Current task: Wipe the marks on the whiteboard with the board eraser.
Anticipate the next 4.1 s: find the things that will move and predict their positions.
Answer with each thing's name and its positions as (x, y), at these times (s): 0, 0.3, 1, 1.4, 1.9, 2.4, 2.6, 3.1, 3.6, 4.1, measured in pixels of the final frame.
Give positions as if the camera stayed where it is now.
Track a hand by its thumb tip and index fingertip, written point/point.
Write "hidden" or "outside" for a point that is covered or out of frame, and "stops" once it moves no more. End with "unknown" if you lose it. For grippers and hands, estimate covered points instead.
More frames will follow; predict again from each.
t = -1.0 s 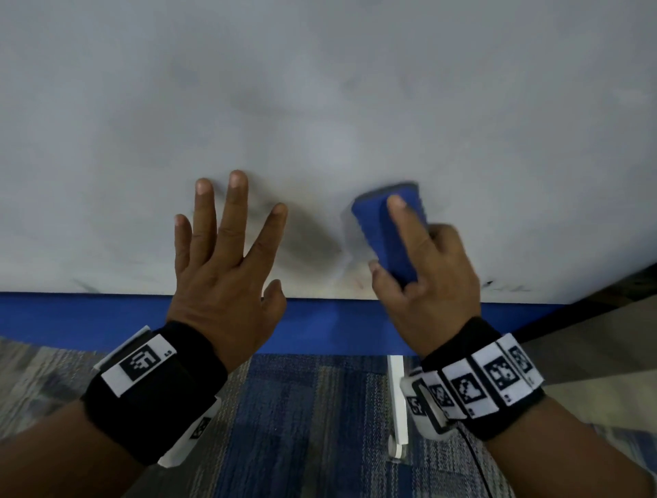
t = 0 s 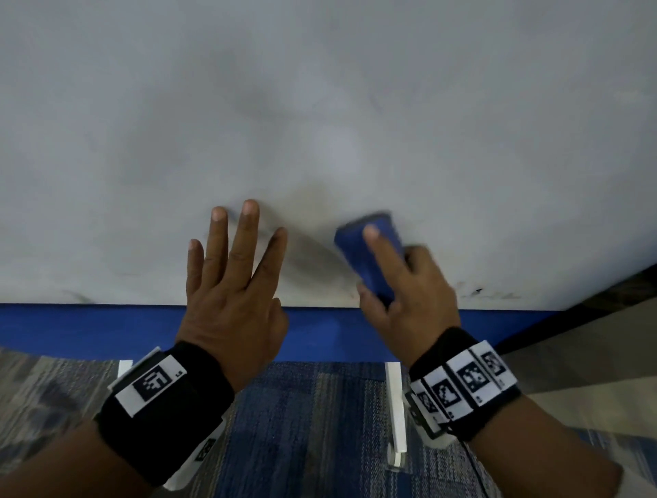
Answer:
blue board eraser: (372, 256) (387, 253) (391, 310) (371, 306) (398, 312) (413, 296) (459, 164) outside outside hidden
left hand: (271, 307)/(276, 233) (289, 302)/(307, 233) (296, 286)/(321, 219) (293, 287)/(320, 219) (289, 288)/(318, 221) (290, 302)/(311, 232) (294, 291)/(311, 213) (253, 158)/(262, 38) (130, 98)/outside unknown
right hand: (365, 288)/(375, 222) (381, 286)/(394, 219) (384, 345)/(386, 284) (375, 340)/(360, 289) (412, 348)/(385, 297) (401, 333)/(409, 266) (424, 219)/(481, 115) (498, 25)/outside unknown

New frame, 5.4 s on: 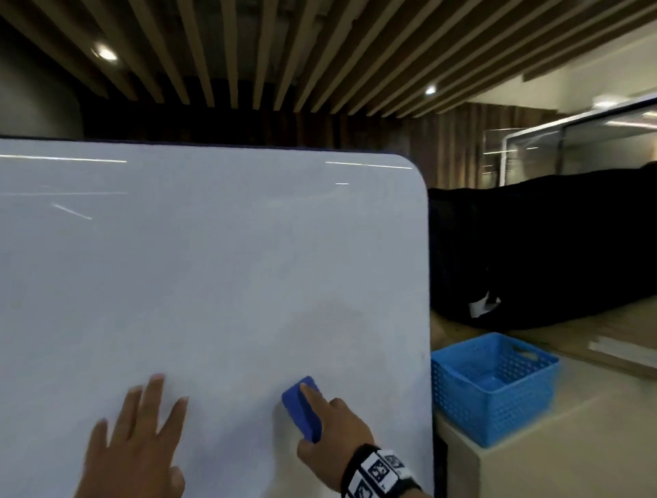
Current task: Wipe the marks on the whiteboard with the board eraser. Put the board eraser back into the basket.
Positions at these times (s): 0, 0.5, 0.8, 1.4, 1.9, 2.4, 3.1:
blue board eraser: (306, 408) (427, 371) (471, 347) (484, 344) (483, 353) (470, 382) (463, 402)
left hand: outside/(173, 432) (374, 421)/(356, 391) (451, 398)/(437, 380) (477, 378)/(465, 371) (498, 405)/(490, 390) (495, 396)/(485, 406) (503, 394)/(492, 405)
right hand: (302, 441)/(306, 382) (435, 399)/(431, 374) (486, 368)/(477, 343) (500, 359)/(478, 327) (501, 356)/(473, 343) (490, 380)/(458, 371) (486, 401)/(473, 394)

